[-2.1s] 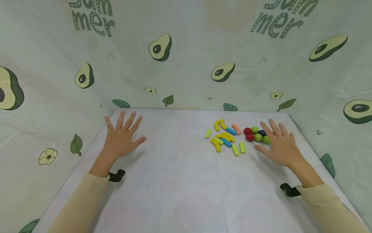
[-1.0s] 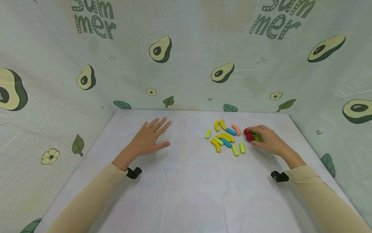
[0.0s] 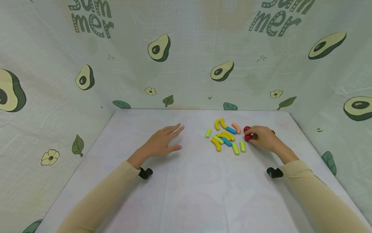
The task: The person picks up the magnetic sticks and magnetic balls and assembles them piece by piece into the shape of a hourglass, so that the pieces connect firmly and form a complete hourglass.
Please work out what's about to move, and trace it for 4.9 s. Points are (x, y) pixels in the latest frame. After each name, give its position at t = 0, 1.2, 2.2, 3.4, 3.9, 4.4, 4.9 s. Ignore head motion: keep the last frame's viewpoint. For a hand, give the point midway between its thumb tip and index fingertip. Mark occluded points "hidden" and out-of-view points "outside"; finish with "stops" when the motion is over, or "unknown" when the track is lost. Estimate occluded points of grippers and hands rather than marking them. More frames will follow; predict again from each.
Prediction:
yellow curved magnetic stick: (217, 144) (217, 144) (210, 146) (182, 140) stops
red magnetic ball: (248, 138) (246, 138) (246, 139) (245, 138) (246, 138) (247, 136) (229, 135)
left hand: (183, 138) (218, 147) (212, 147) (183, 142) stops
right hand: (250, 139) (248, 139) (248, 139) (248, 140) (248, 140) (249, 137) (231, 136)

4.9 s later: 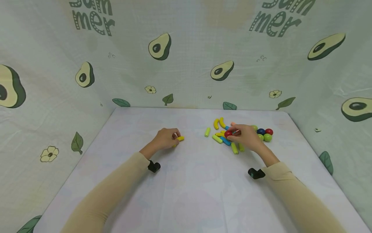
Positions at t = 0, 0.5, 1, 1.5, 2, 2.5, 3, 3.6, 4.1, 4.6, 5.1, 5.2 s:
red magnetic ball: (228, 134) (206, 137) (193, 137) (188, 136) stops
right hand: (230, 135) (208, 138) (194, 138) (188, 136) (189, 137) (189, 137) (189, 137) (189, 136) (189, 137) (190, 137) (207, 135) (212, 134)

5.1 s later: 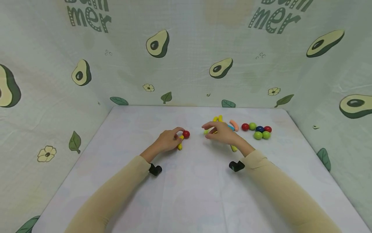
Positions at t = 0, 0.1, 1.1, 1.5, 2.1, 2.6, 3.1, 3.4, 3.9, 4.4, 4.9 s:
yellow curved magnetic stick: (227, 132) (227, 132) (227, 132) (226, 131) (221, 128) (206, 132) (197, 134) (195, 134) stops
right hand: (206, 133) (211, 133) (229, 131) (229, 131) (223, 128) (209, 132) (200, 135) stops

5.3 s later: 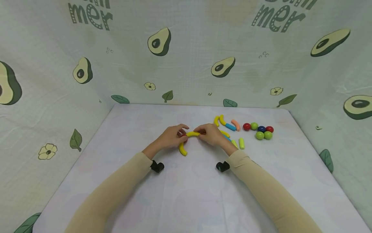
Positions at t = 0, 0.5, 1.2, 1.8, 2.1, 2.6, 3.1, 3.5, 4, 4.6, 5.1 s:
red magnetic ball: (246, 127) (246, 127) (246, 127) (246, 127) (246, 127) (247, 126) (243, 129) (238, 126) (218, 131) (203, 135) (200, 136)
right hand: (197, 135) (197, 134) (196, 135) (225, 126) (241, 125) (244, 128) (244, 130) (238, 128) (218, 133) (203, 137) (200, 137)

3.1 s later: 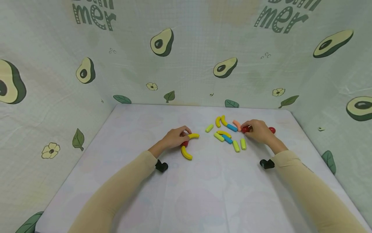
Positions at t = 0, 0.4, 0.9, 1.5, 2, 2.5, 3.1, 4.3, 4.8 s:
yellow curved magnetic stick: (185, 153) (185, 153) (185, 154) (185, 154) (185, 154) (186, 155) (192, 156) stops
red magnetic ball: (245, 129) (240, 126) (220, 132) (205, 136) (202, 136) (200, 136) (198, 134) (194, 134) (194, 135)
right hand: (246, 131) (240, 128) (220, 133) (205, 137) (201, 138) (200, 137) (198, 135) (198, 134) (220, 129)

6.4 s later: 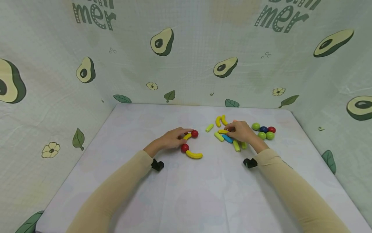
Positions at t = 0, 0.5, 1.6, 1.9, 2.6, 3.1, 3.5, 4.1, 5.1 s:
red magnetic ball: (185, 148) (185, 148) (185, 148) (185, 149) (184, 151) (187, 152) (189, 153) stops
yellow curved magnetic stick: (187, 137) (187, 137) (187, 137) (186, 137) (182, 140) (182, 143) (182, 144) (182, 148) (181, 149)
red magnetic ball: (195, 134) (194, 133) (194, 133) (193, 134) (188, 135) (186, 136) (185, 136) (184, 136) (182, 135)
yellow curved magnetic stick: (225, 131) (222, 128) (204, 133) (204, 133) (198, 133) (196, 132) (195, 133) (194, 133) (191, 133)
right hand: (228, 132) (225, 129) (207, 134) (206, 135) (202, 134) (200, 134) (199, 134) stops

